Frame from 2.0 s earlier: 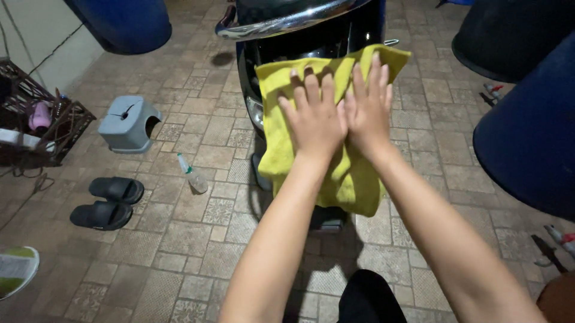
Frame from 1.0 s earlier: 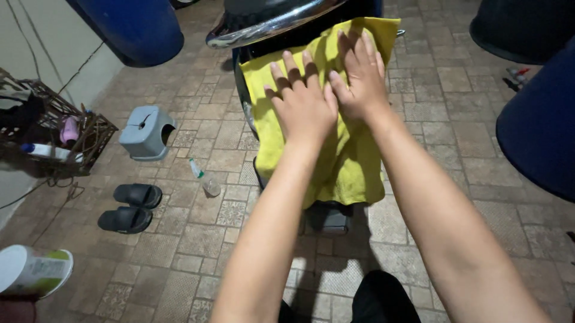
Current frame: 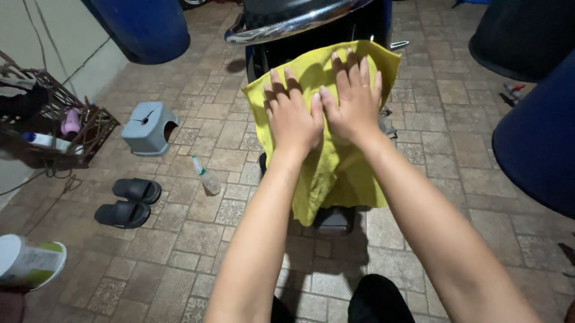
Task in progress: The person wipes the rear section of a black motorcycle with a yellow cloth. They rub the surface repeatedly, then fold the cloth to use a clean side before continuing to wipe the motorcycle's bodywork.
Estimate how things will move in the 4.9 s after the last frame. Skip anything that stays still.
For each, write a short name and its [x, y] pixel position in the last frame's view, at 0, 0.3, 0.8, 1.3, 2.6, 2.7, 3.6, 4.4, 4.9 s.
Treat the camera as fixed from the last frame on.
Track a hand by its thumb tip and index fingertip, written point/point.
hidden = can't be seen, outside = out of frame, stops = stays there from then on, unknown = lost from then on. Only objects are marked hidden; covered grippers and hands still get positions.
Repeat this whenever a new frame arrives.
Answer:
yellow cloth: [325, 127] [330, 116] [331, 132] [330, 138] [338, 132] [338, 137] [321, 117] [311, 135] [317, 140]
left hand: [317, 94]/[285, 71] [338, 85]/[313, 45] [346, 115]/[342, 82] [330, 131]/[321, 96] [349, 114]/[349, 84] [345, 119]/[342, 87] [286, 82]/[278, 59] [282, 115]/[270, 92] [306, 120]/[294, 93]
right hand: [323, 89]/[333, 57] [342, 79]/[345, 42] [352, 95]/[359, 68] [331, 114]/[333, 84] [356, 99]/[367, 70] [352, 104]/[360, 75] [283, 86]/[284, 59] [280, 113]/[273, 90] [309, 116]/[297, 93]

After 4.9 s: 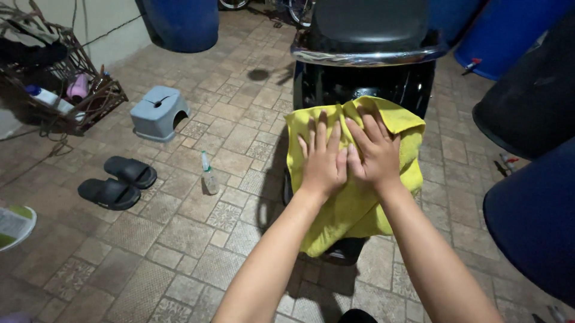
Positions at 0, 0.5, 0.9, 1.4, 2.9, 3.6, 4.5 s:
yellow cloth: [352, 172] [363, 150] [361, 155] [358, 159] [360, 154] [365, 151] [367, 156]
left hand: [345, 150]/[339, 121] [383, 118]/[377, 86] [388, 131]/[390, 110] [368, 142]/[366, 112] [364, 129]/[365, 97] [401, 122]/[398, 89] [405, 137]/[411, 110]
right hand: [352, 147]/[345, 123] [388, 113]/[392, 83] [387, 128]/[408, 105] [369, 140]/[373, 109] [367, 118]/[374, 90] [402, 103]/[407, 77] [404, 118]/[420, 97]

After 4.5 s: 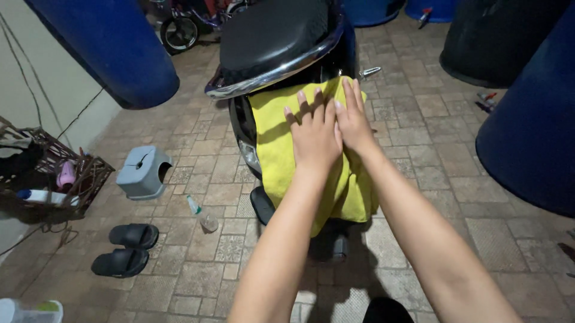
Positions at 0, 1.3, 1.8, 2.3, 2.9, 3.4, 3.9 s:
yellow cloth: [314, 151] [304, 156] [305, 166] [306, 170] [307, 143] [299, 150] [300, 174]
left hand: [338, 123]/[332, 97] [294, 127]/[280, 97] [298, 146]/[293, 122] [293, 161]/[282, 131] [274, 119]/[265, 100] [267, 132]/[250, 112] [281, 159]/[266, 137]
right hand: [337, 103]/[343, 78] [294, 115]/[298, 82] [304, 135]/[308, 109] [298, 152]/[296, 121] [266, 122]/[270, 97] [268, 134]/[261, 108] [284, 160]/[273, 138]

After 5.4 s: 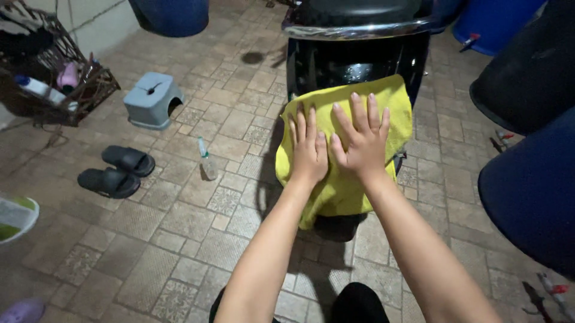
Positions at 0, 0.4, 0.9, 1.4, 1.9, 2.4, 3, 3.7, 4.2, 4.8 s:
yellow cloth: [342, 151] [350, 137] [351, 125] [348, 148] [348, 128] [351, 130] [352, 143] [356, 132] [355, 135] [353, 154]
left hand: [321, 135]/[313, 109] [349, 105]/[348, 77] [382, 105]/[383, 74] [354, 135]/[351, 103] [344, 101]/[334, 74] [374, 107]/[381, 73] [360, 133]/[366, 104] [370, 99]/[366, 70] [381, 113]/[386, 85] [354, 142]/[359, 114]
right hand: [333, 136]/[332, 106] [360, 112]/[364, 83] [389, 102]/[404, 75] [361, 128]/[376, 97] [354, 106]/[356, 76] [376, 99]/[386, 70] [361, 132]/[372, 103] [374, 98]/[376, 69] [382, 114]/[390, 92] [357, 143]/[371, 115]

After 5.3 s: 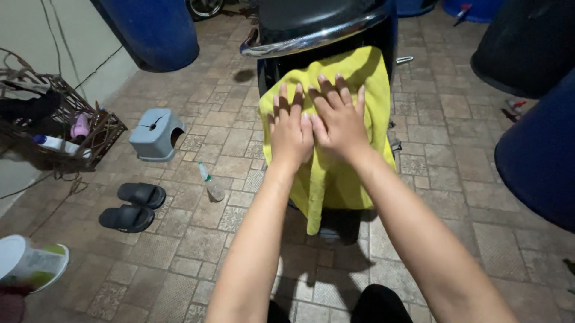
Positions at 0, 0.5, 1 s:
yellow cloth: [329, 135] [332, 123] [335, 132]
left hand: [307, 116]/[301, 87] [349, 94]/[335, 62] [357, 113]/[352, 86]
right hand: [311, 119]/[309, 92] [352, 92]/[350, 62] [362, 113]/[363, 85]

